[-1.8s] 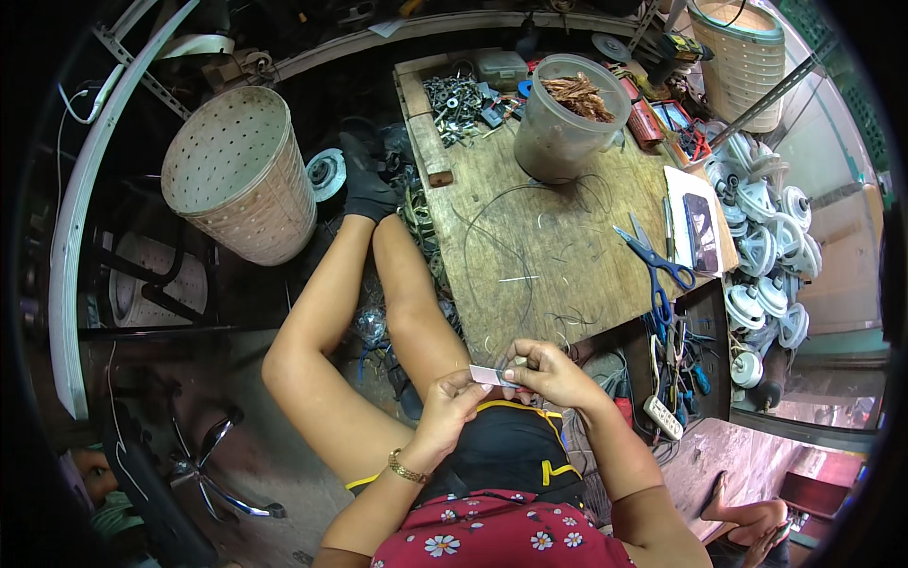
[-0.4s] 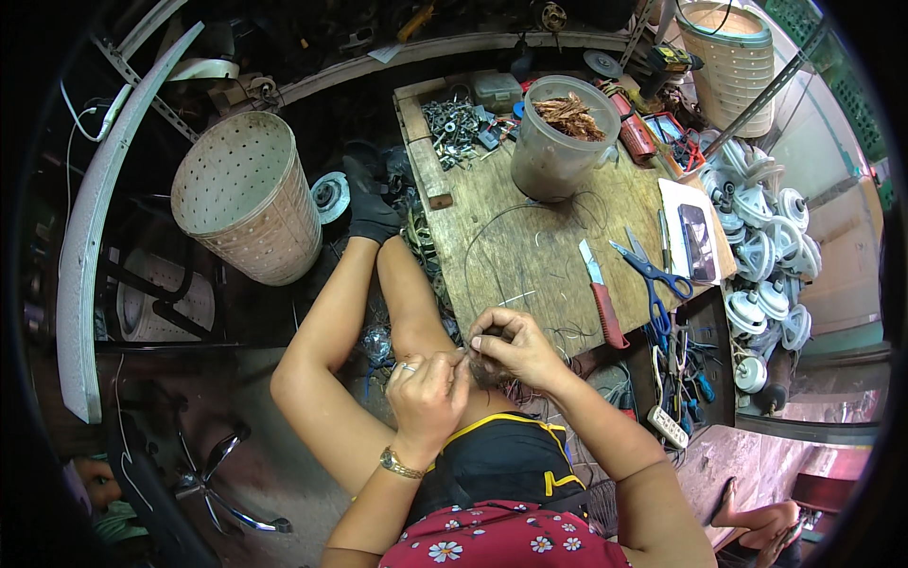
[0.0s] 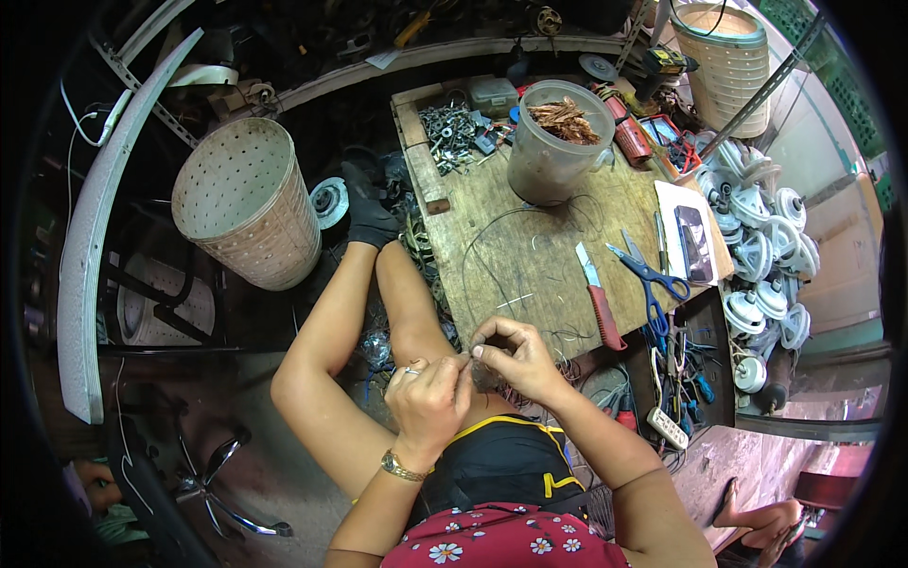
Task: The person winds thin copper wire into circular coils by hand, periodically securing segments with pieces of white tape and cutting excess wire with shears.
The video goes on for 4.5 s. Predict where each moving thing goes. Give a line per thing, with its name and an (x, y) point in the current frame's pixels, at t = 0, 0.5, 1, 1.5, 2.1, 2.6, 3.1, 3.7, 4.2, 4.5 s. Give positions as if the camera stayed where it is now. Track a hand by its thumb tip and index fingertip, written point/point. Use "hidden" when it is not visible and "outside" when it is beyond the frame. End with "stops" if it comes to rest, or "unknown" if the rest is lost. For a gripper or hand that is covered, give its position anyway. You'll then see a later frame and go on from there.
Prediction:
thin copper-core wire: (470, 358) (502, 359) (530, 340) (445, 396) (455, 370) (476, 349) (503, 338) (485, 432) (421, 387) (431, 384)
left hand: (462, 364)/(462, 367) (499, 379)/(499, 380) (499, 427)/(501, 427) (450, 399)/(453, 400) (458, 380)/(450, 356) (472, 354)/(472, 354) (487, 371)/(492, 380) (461, 455)/(465, 458) (399, 408)/(404, 417) (404, 411)/(409, 417)
right hand: (478, 346)/(476, 344) (516, 284)/(513, 290) (589, 196)/(586, 200) (483, 355)/(473, 326) (471, 372)/(468, 367) (482, 339)/(488, 346) (525, 268)/(518, 283) (693, 135)/(687, 141) (654, 409)/(654, 393) (579, 420)/(589, 400)

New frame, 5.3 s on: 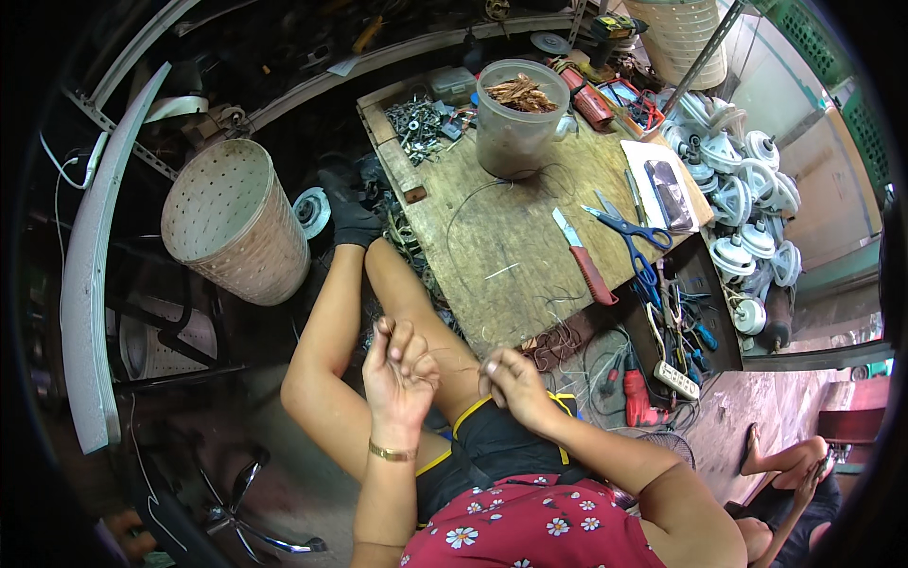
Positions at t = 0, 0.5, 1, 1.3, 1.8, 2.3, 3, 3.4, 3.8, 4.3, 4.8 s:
thin copper-core wire: (451, 369) (490, 359) (432, 432) (418, 355) (431, 335) (428, 318) (453, 324) (434, 319) hidden hidden hidden
left hand: (382, 325)/(388, 332) (490, 415)/(490, 420) (341, 452)/(371, 462) (350, 326)/(367, 342) (390, 306)/(401, 301) (353, 310)/(391, 286) (338, 337)/(408, 334) (416, 298)/(408, 279) (393, 310)/(422, 272) (402, 303)/(418, 261) (429, 284)/(455, 251)
right hand: (487, 365)/(484, 373) (519, 229)/(511, 238) (749, 197)/(744, 201) (618, 393)/(627, 391) (490, 350)/(476, 293) (439, 312)/(447, 317) (458, 291)/(442, 292) (435, 275)/(424, 248) (404, 288)/(410, 234) (400, 293)/(401, 228) (433, 240)/(446, 179)

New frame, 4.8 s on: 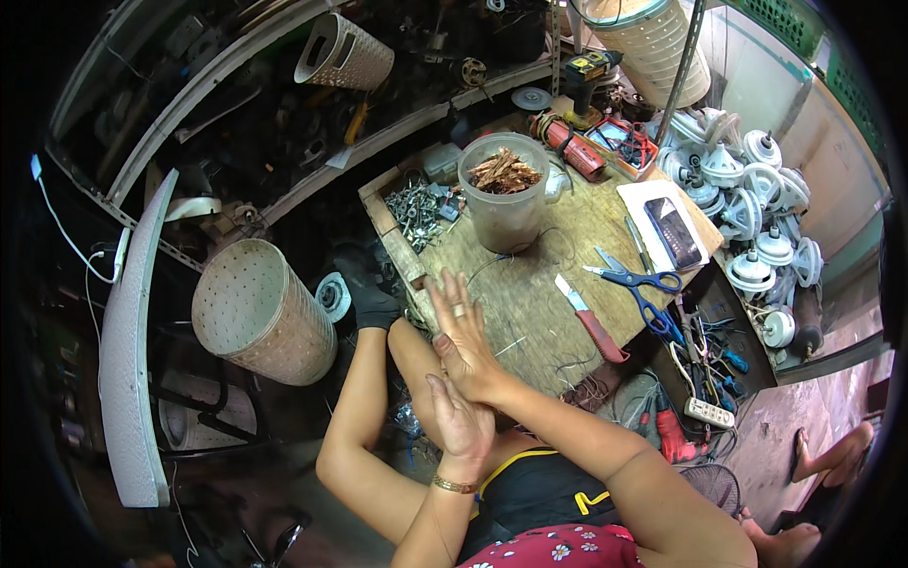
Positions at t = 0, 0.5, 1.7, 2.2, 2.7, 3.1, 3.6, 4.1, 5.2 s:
red-handled utility knife: (589, 318) (589, 318) (589, 318) (589, 318) (590, 352) (611, 278) (633, 346) (596, 271) (541, 216)
blue-handled scissors: (633, 280) (633, 280) (633, 280) (633, 280) (633, 280) (633, 280) (633, 280) (650, 290) (630, 284)
long thin black wire: (471, 277) (471, 277) (447, 363) (404, 453) hidden hidden hidden hidden hidden
left hand: (432, 374)/(455, 338) (472, 176)/(457, 145) (423, 363)/(426, 361) (421, 454)/(420, 455) (492, 378)/(485, 367) (565, 411)/(564, 395) (498, 277)/(488, 269) (547, 386)/(551, 370) (573, 448)/(567, 437)
right hand: (425, 339)/(433, 277) (411, 518)/(406, 501) (549, 343)/(539, 346) (579, 359)/(574, 348) (600, 371)/(592, 349) (610, 287)/(603, 274) (636, 350)/(625, 341) (597, 259)/(579, 260) (531, 224)/(534, 194)

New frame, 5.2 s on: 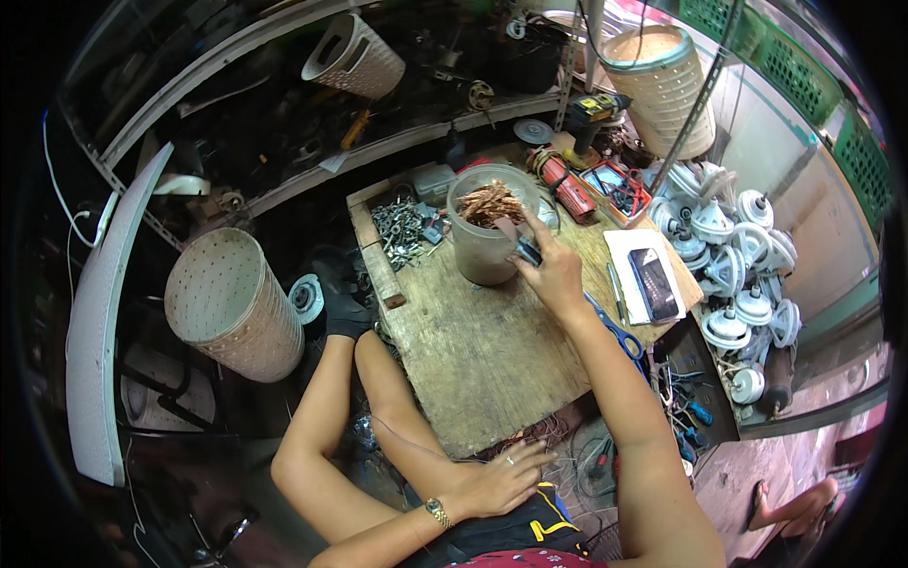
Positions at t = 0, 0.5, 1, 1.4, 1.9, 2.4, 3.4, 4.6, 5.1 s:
red-handled utility knife: (528, 253) (660, 213) (592, 269) (574, 395) (541, 429) (561, 371) (577, 367) (527, 402) (529, 404)
clear plastic tub of copper scraps: (491, 224) (576, 203) (546, 250) (523, 265) stops
thin dark curled wire: hidden (516, 321) (468, 393) (437, 440) (472, 468) (487, 448) (535, 352) stops
short grey insulated wire: hidden hidden hidden hidden hidden hidden hidden (478, 397) (462, 432)
left hand: (529, 482)/(525, 471) (487, 297)/(479, 290) (548, 507)/(550, 499) (425, 454)/(424, 455) (465, 480)/(466, 480) (476, 462)/(475, 455) (399, 168)/(400, 165) (477, 413)/(469, 396) (430, 464)/(434, 465)
right hand: (517, 260)/(525, 230) (619, 224)/(636, 195) (570, 280)/(582, 251) (553, 363)/(557, 365) (530, 401)/(516, 403) (546, 362)/(545, 365) (558, 368)/(590, 315) (497, 390)/(496, 381) (510, 402)/(516, 385)

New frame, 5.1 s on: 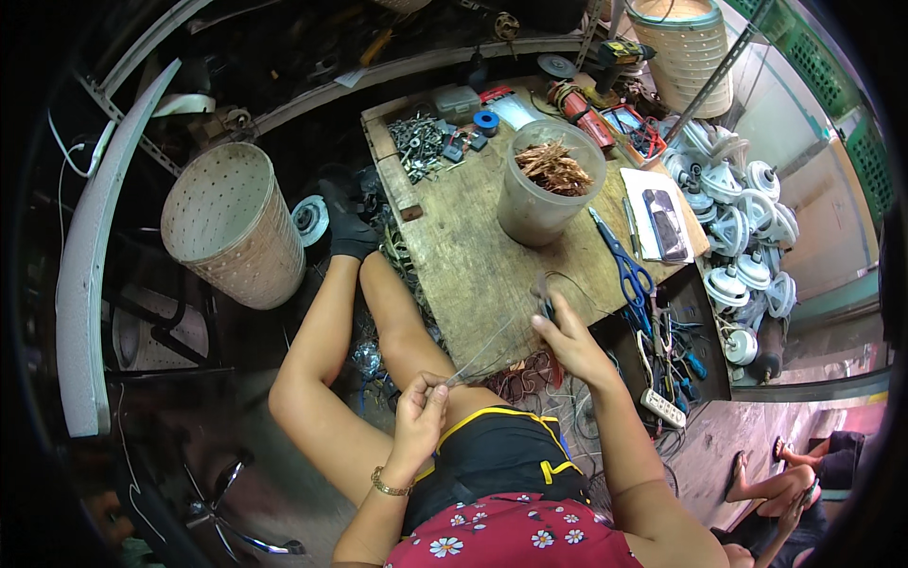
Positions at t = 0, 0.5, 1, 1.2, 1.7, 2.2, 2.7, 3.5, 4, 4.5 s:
red-handled utility knife: (549, 324) (506, 384) (490, 404) (489, 405) (487, 411) (492, 407) (491, 408) (495, 416) stops
short grey insulated wire: (480, 351) (477, 349) (496, 360) (502, 362) (503, 361) (479, 356) (506, 359) (492, 360) (496, 362) (495, 367)
left hand: (446, 385)/(449, 387) (465, 391)/(463, 390) (461, 409)/(454, 408) (463, 410)/(454, 411) (469, 415)/(461, 414) (454, 395)/(454, 401) (463, 397)/(463, 403) (461, 407)/(456, 410) (464, 416)/(457, 420) (467, 426)/(458, 431)
right hand: (531, 319)/(536, 304) (497, 388)/(492, 362) (475, 403)/(469, 392) (475, 404)/(468, 392) (476, 410)/(472, 394) (480, 408)/(476, 392) (480, 408)/(475, 405) (479, 404)/(476, 398) (474, 407)/(470, 405) (480, 409)/(474, 408)

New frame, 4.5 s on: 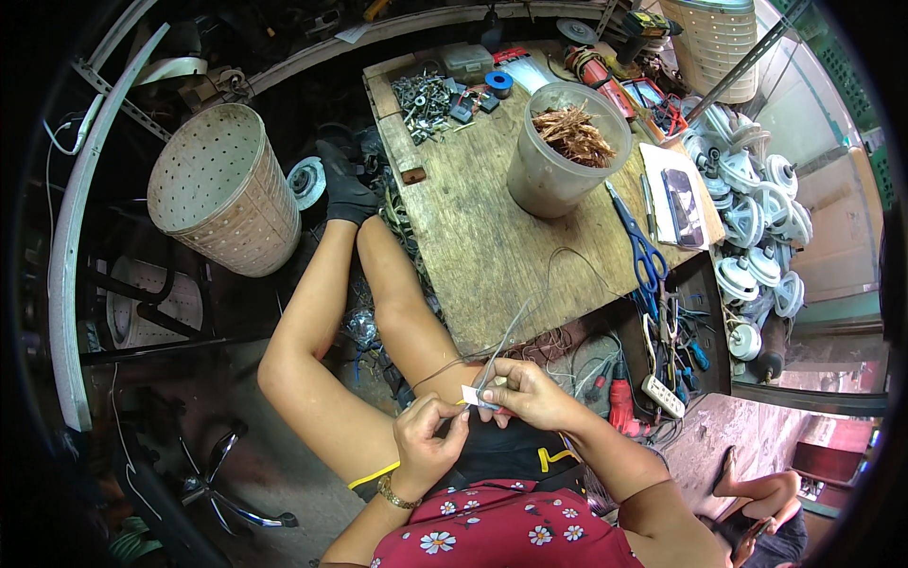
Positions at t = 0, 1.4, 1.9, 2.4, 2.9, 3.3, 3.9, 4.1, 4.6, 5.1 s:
red-handled utility knife: (495, 406) (520, 383) (528, 378) (541, 363) (546, 356) (536, 366) (605, 343) (603, 295) (608, 272) (608, 272)
short grey insulated wire: (498, 349) (490, 388) (493, 391) (496, 392) (504, 392) (492, 399) (512, 358) (520, 331) (520, 337) (520, 348)
left hand: (464, 411)/(455, 417) (462, 435)/(453, 441) (460, 448)/(449, 455) (458, 457)/(449, 461) (459, 447)/(449, 438) (499, 368)/(502, 367) (485, 376)/(488, 379) (486, 365)/(492, 368) (488, 363)/(495, 366) (490, 339)/(491, 312)
right hand: (479, 394)/(473, 392) (503, 364)/(501, 366) (514, 359)/(511, 362) (527, 342)/(522, 340) (533, 344)/(528, 338) (518, 362)/(512, 347) (585, 317)/(582, 285) (586, 285)/(592, 248) (550, 325)/(540, 311) (542, 351)/(543, 337)

